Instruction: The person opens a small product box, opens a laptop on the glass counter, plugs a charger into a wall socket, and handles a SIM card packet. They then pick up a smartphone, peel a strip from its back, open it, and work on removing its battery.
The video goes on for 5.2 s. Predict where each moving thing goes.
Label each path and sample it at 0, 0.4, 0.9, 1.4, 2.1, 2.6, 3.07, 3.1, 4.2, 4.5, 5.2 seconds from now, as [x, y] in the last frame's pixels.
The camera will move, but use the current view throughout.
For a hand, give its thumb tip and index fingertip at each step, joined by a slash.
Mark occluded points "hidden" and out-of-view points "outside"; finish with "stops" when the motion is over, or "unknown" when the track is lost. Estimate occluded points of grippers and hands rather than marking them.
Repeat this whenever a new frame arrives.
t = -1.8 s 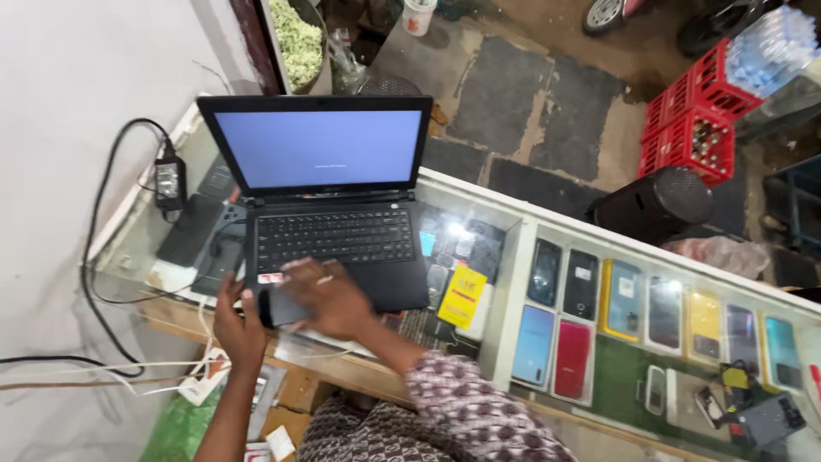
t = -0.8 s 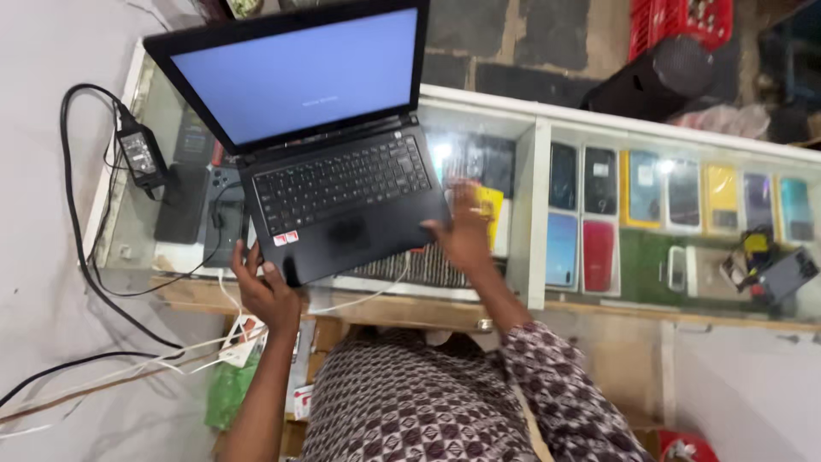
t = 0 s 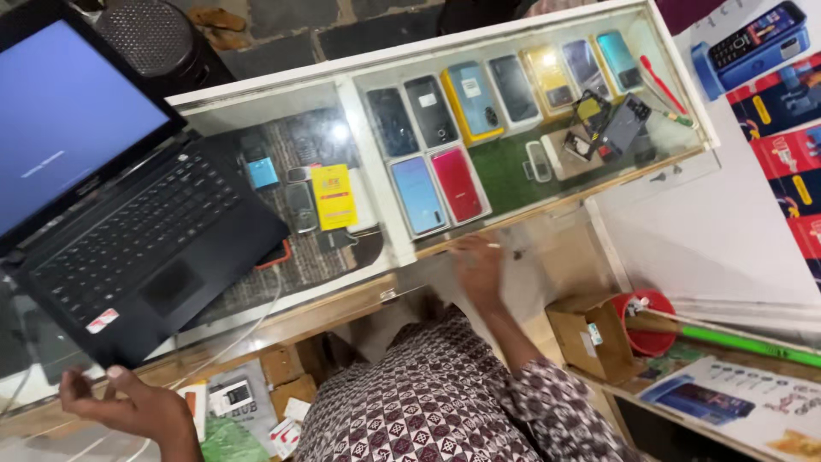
smartphone with blue lit screen: hidden [178, 312] [178, 312] [178, 312] [178, 312] [178, 312] [178, 312] [178, 312] [178, 312] [183, 319] [194, 333]
left hand: [116, 368]/[73, 375] [286, 319]/[240, 333] [490, 245]/[480, 230] [612, 174]/[613, 167] [609, 148]/[604, 143] [559, 153]/[543, 133] [570, 177]/[555, 160] [564, 185]/[551, 170] [221, 346]/[197, 350] [185, 400]/[173, 402] [209, 292]/[176, 284]
right hand: [452, 249]/[454, 243] [644, 158]/[649, 150] [653, 136]/[659, 129] [637, 111]/[645, 102] [637, 106]/[641, 97] [631, 116]/[638, 107] [644, 98]/[648, 97] [640, 100]/[643, 100] [397, 328]/[389, 325] [380, 336]/[372, 332] [332, 345]/[331, 325]

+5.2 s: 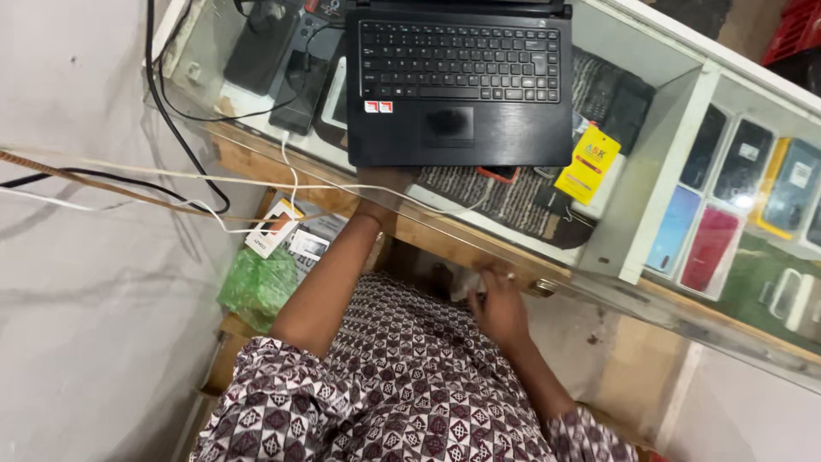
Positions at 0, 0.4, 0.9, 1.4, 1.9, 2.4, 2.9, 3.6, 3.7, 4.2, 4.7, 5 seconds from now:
smartphone with blue lit screen: [389, 178] [387, 190] [335, 262] [322, 310] [379, 284] [459, 229] [483, 189] [479, 185] [480, 183] [488, 175] stops
left hand: [425, 157]/[409, 128] [402, 199]/[384, 171] [347, 292]/[299, 252] [335, 345]/[289, 308] [385, 327]/[344, 277] [454, 264]/[423, 211] [475, 211]/[450, 161] [480, 192]/[455, 164] [478, 186]/[451, 156] [470, 239]/[454, 203] [541, 222]/[546, 192] [544, 219]/[547, 190]
right hand: [468, 287]/[477, 270] [481, 182]/[524, 162] [464, 142]/[501, 130] [340, 106]/[372, 89] [413, 229]/[440, 205] [466, 252]/[463, 242] [515, 316]/[539, 292] [502, 315]/[519, 295] [499, 325]/[515, 303] [642, 415]/[594, 339] [587, 428]/[589, 404] [583, 418]/[582, 403]

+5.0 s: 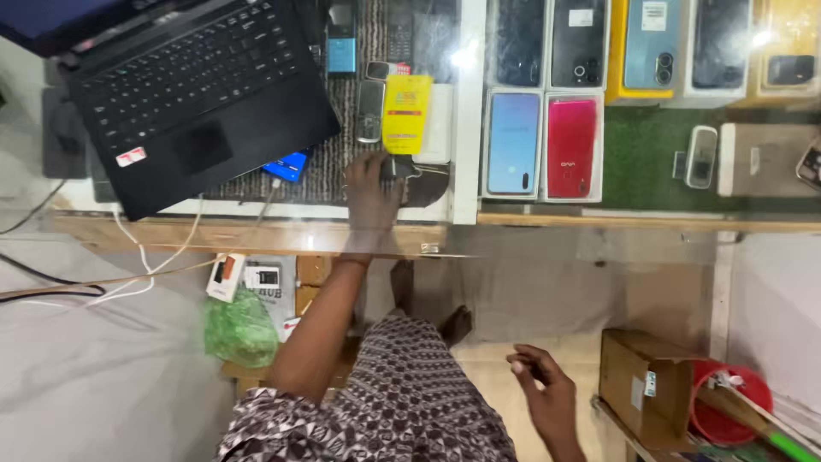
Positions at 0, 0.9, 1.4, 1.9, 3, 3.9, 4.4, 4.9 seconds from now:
yellow ASK packet: [407, 114] [407, 114] [372, 152] [338, 233] [353, 188] stops
black and red keypad phone: hidden hidden [385, 113] [385, 113] [386, 138] [341, 101] [361, 56] [357, 48]
small flat black battery: [398, 168] [363, 214] [346, 237] hidden [361, 212] hidden hidden hidden
left hand: [401, 180]/[385, 151] [341, 193]/[354, 171] [345, 215]/[347, 211] [342, 221]/[341, 223] [350, 205]/[349, 187] [345, 130]/[348, 121] [365, 56]/[364, 49] [346, 104]/[340, 87]
right hand: [517, 363]/[519, 347] [386, 246]/[391, 217] [391, 198]/[391, 178] [389, 221]/[394, 215] [404, 175]/[413, 164] [386, 96]/[378, 75] [377, 61]/[393, 41] [374, 46]/[394, 43]

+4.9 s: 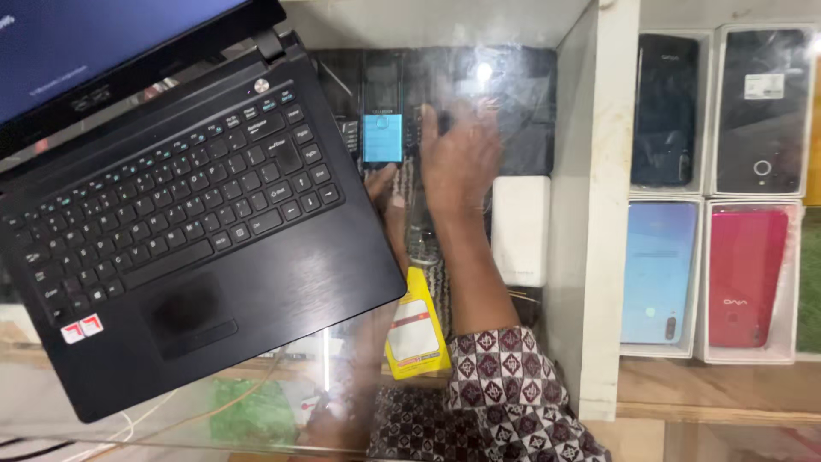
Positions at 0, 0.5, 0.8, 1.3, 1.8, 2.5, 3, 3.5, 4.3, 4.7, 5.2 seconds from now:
yellow ASK packet: [414, 327] [414, 327] [414, 327] [414, 327] [414, 327] [414, 327] [414, 327] [414, 327] [398, 338] outside outside
black and red keypad phone: [416, 126] [436, 114] [436, 114] [436, 114] [436, 114] [436, 114] [436, 114] [436, 114] [436, 114] hidden hidden
left hand: [398, 200]/[388, 173] [420, 194]/[396, 153] [402, 144]/[382, 110] [424, 138]/[408, 100] [423, 108]/[420, 79] [463, 240]/[439, 203] [446, 268]/[426, 223] [472, 255]/[444, 214] [417, 335]/[405, 320] [446, 452]/[445, 438] [542, 453]/[535, 453]
right hand: [428, 107]/[455, 101] [454, 107]/[473, 95] [407, 144]/[413, 109] [437, 154]/[449, 120] [450, 207]/[453, 178] [470, 289]/[475, 260] [477, 323]/[487, 298] [486, 316]/[494, 311] [430, 339]/[454, 295] [464, 449]/[462, 438] outside

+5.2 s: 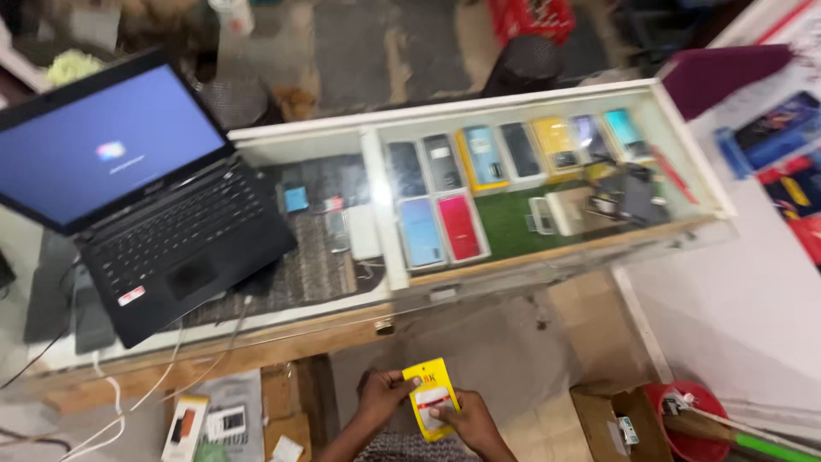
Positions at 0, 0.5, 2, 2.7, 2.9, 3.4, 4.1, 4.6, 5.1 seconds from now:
yellow ASK packet: [432, 398] outside hidden hidden hidden hidden hidden hidden hidden
left hand: [419, 380]/[419, 388] outside outside outside outside outside [413, 373]/[405, 364] [379, 436]/[372, 429] outside
right hand: [433, 409]/[430, 404] outside [655, 460]/[648, 453] [622, 448]/[610, 440] [580, 421]/[573, 414] [460, 416]/[460, 412] [387, 309]/[387, 305] [346, 389]/[346, 382] outside/[313, 460]

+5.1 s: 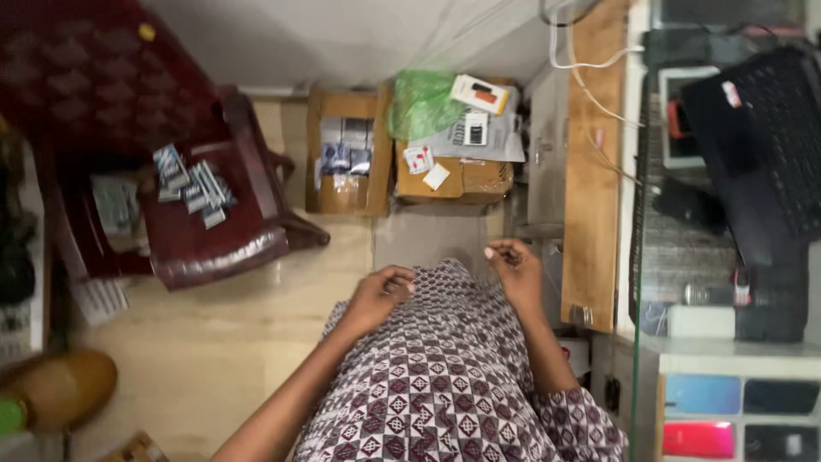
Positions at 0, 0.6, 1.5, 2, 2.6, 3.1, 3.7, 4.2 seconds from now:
left hand: [412, 288]/[413, 277] [388, 264]/[385, 254] [386, 309]/[387, 302] [355, 290]/[351, 284] [237, 396]/[230, 394] [195, 460]/[199, 459] outside outside
right hand: [488, 249]/[492, 244] [454, 167]/[450, 162] [426, 189]/[431, 183] [336, 237]/[341, 235] [203, 341]/[197, 340] [146, 438]/[149, 442] outside outside

